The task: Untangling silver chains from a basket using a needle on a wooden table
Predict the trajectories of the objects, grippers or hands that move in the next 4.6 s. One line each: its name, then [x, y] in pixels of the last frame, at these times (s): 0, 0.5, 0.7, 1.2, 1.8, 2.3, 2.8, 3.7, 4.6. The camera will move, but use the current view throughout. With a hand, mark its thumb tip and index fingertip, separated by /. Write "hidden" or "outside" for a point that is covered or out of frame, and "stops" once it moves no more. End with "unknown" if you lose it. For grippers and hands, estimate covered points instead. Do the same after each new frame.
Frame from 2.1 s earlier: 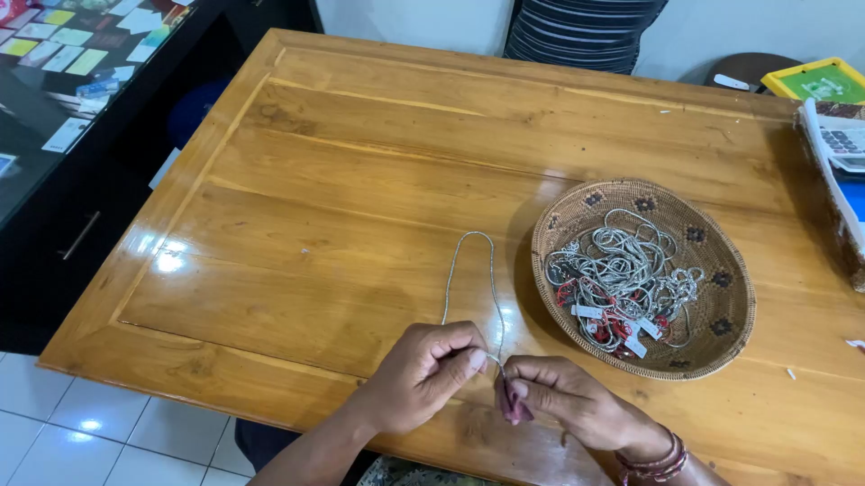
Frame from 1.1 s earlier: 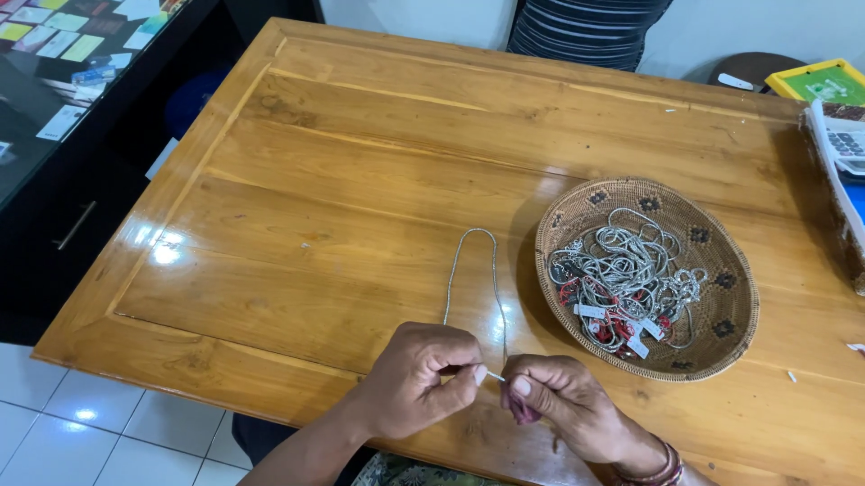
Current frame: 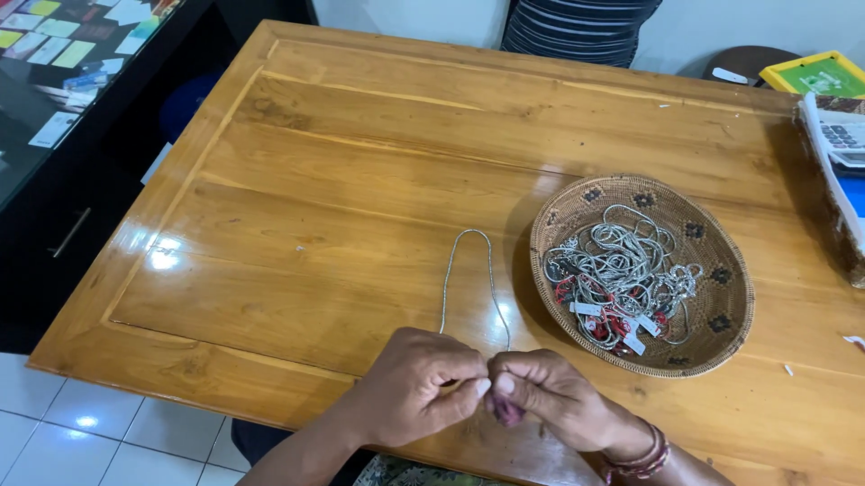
small maroon polishing cloth: [506, 406] [501, 403] [517, 402] [512, 390] [496, 407] [500, 409] [502, 409] [493, 395] [517, 412]
left hand: [488, 380]/[466, 399] [480, 381]/[462, 395] [458, 371]/[434, 387] [463, 367]/[447, 382] [480, 381]/[446, 395] [480, 378]/[458, 397] [479, 383]/[446, 395] [473, 370]/[452, 380] [472, 380]/[460, 388]
right hand: [498, 384]/[508, 414] [493, 375]/[492, 405] [506, 381]/[512, 411] [509, 373]/[489, 387] [490, 385]/[492, 413] [492, 384]/[507, 415] [492, 384]/[499, 415] [493, 381]/[490, 405] [505, 393]/[520, 424]

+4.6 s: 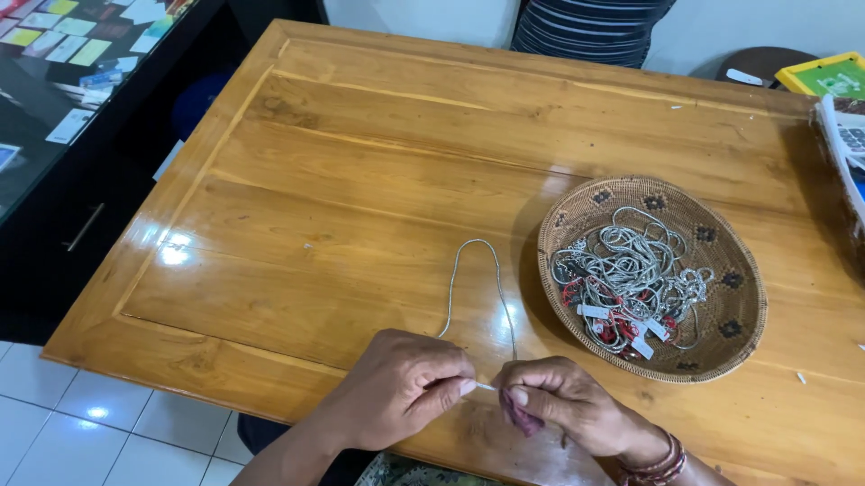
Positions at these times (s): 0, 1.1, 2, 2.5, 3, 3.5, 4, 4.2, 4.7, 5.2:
left hand: [477, 381]/[465, 389] [469, 377]/[458, 384] [482, 393]/[460, 405] [482, 395]/[469, 404] [477, 397]/[458, 409] [476, 395]/[480, 401] [470, 394]/[458, 406] [458, 389]/[434, 401] [457, 378]/[433, 391] [457, 380]/[447, 392]

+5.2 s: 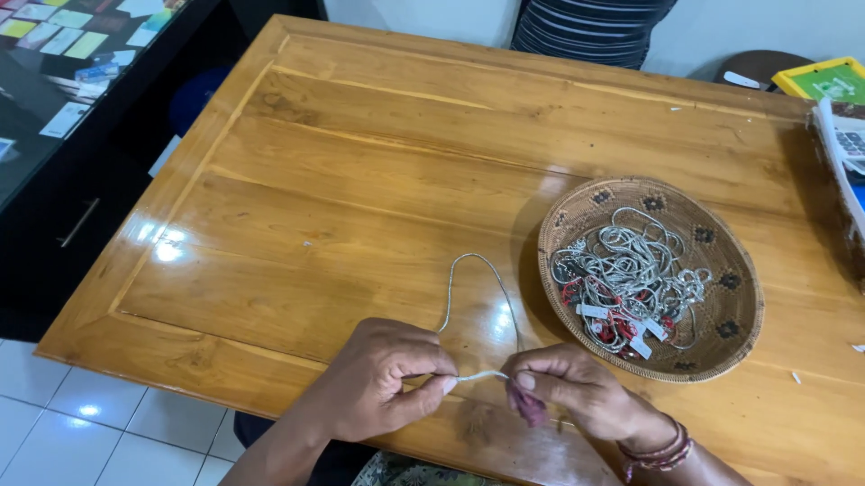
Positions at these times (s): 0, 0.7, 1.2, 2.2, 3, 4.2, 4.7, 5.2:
thin silver chain: [481, 375] [481, 378] [479, 370] [474, 374] [480, 369] [495, 281] [498, 279] [501, 276]
small maroon polishing cloth: [527, 402] [504, 404] [500, 390] [491, 385] [501, 392] [507, 332] [517, 318] [509, 315]
left hand: [458, 377]/[447, 389] [477, 378]/[463, 392] [474, 371]/[452, 387] [468, 380]/[456, 385] [480, 368]/[460, 381] [506, 288]/[498, 298] [500, 269]/[488, 277] [500, 263]/[492, 273]
right hand: [519, 378]/[517, 410] [497, 381]/[501, 412] [487, 414]/[497, 400] [502, 373]/[472, 377] [497, 381]/[490, 396] [511, 307]/[502, 338] [517, 297]/[517, 331] [508, 293]/[506, 331]

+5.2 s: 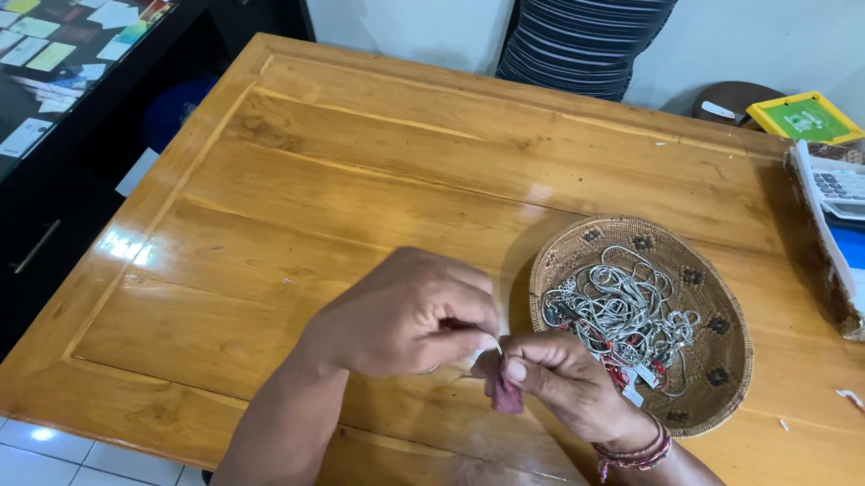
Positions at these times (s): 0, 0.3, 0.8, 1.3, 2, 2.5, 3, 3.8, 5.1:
thin silver chain: [497, 347] [495, 339] [500, 342] [511, 333] [521, 327] [522, 346] [527, 348] [504, 319] [523, 336]
small maroon polishing cloth: [506, 387] [503, 383] [506, 381] [526, 372] [522, 368] [523, 379] [530, 383] [529, 377] [537, 377]
left hand: [498, 338]/[489, 349] [495, 334]/[478, 340] [504, 339]/[476, 344] [512, 321]/[493, 330] [530, 314]/[491, 321] [538, 337]/[512, 344] [539, 337]/[510, 350] [503, 281]/[454, 299] [530, 322]/[511, 327]
right hand: [505, 366]/[502, 402] [512, 362]/[502, 396] [511, 356]/[505, 395] [526, 343]/[529, 385] [531, 344]/[504, 362] [532, 353]/[493, 363] [532, 355]/[524, 393] [533, 346]/[528, 391] [539, 347]/[513, 375]

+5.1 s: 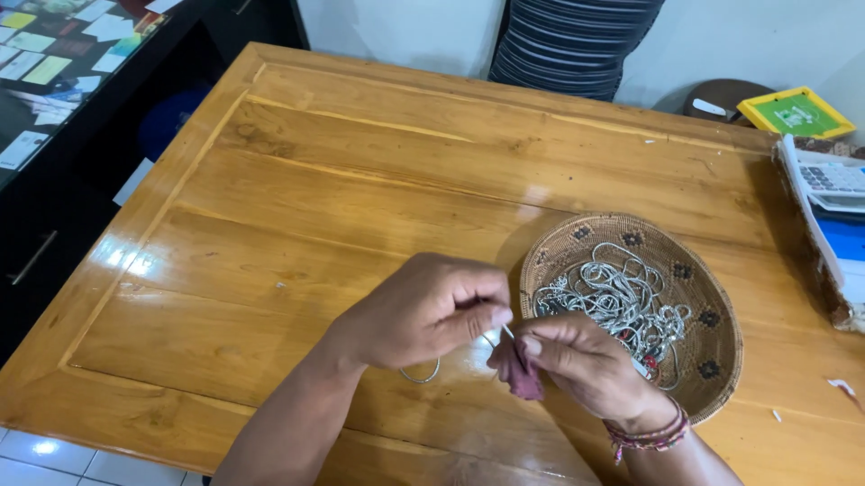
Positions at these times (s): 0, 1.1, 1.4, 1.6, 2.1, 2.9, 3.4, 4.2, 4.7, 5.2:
thin silver chain: [508, 331] [489, 311] [496, 320] [496, 320] [512, 326] [486, 315] [487, 316] [520, 315] [511, 319] [510, 336]
small maroon polishing cloth: [523, 371] [504, 355] [511, 353] [499, 348] [505, 357] [510, 366] [529, 381] [532, 353] [533, 361] [539, 375]
left hand: [512, 316]/[495, 323] [487, 276]/[434, 301] [497, 298]/[461, 315] [503, 295]/[454, 314] [516, 311]/[477, 325] [484, 266]/[440, 294] [482, 267]/[442, 295] [519, 304]/[479, 326] [492, 296]/[443, 309] [500, 309]/[470, 328]
right hand: [524, 342]/[501, 371] [510, 332]/[495, 368] [516, 332]/[503, 360] [509, 334]/[481, 335] [513, 337]/[498, 354] [511, 343]/[506, 379] [530, 355]/[527, 388] [534, 328]/[535, 356] [536, 342]/[525, 377] [535, 347]/[533, 384]

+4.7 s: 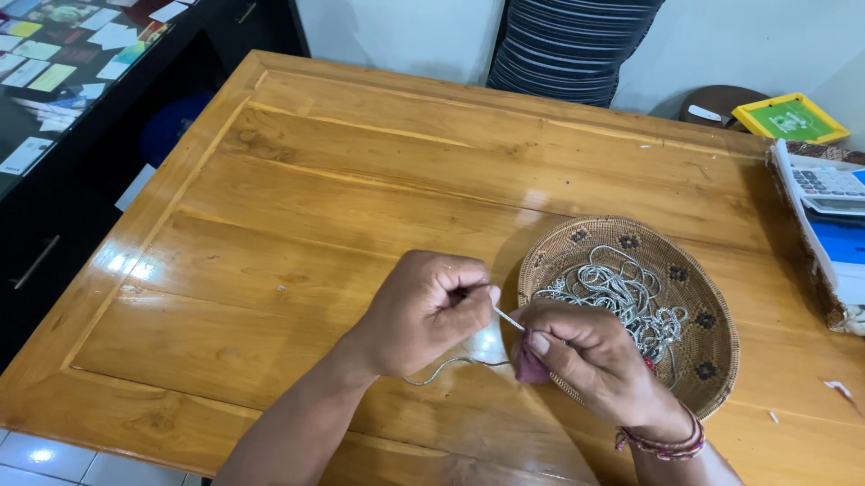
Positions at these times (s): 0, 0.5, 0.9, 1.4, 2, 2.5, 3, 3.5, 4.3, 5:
thin silver chain: [508, 319] [508, 335] [503, 324] [505, 328] [521, 334] [522, 333] [499, 339] [516, 326] [516, 334] [518, 325]
small maroon polishing cloth: [530, 360] [537, 375] [547, 375] [550, 365] [528, 370] [531, 369] [529, 372] [542, 364] [546, 376] [539, 358]
left hand: [490, 296]/[442, 309] [497, 309]/[468, 327] [484, 295]/[445, 313] [487, 299]/[484, 310] [529, 326]/[494, 345] [526, 320]/[488, 337] [508, 305]/[451, 317] [511, 311]/[481, 332] [510, 318]/[460, 332] [513, 320]/[480, 332]
right hand: [533, 341]/[523, 376] [532, 347]/[530, 384] [539, 349]/[529, 377] [545, 338]/[544, 375] [524, 343]/[510, 365] [524, 340]/[522, 369] [522, 342]/[500, 365] [539, 334]/[527, 365] [536, 346]/[523, 378] [544, 325]/[540, 371]

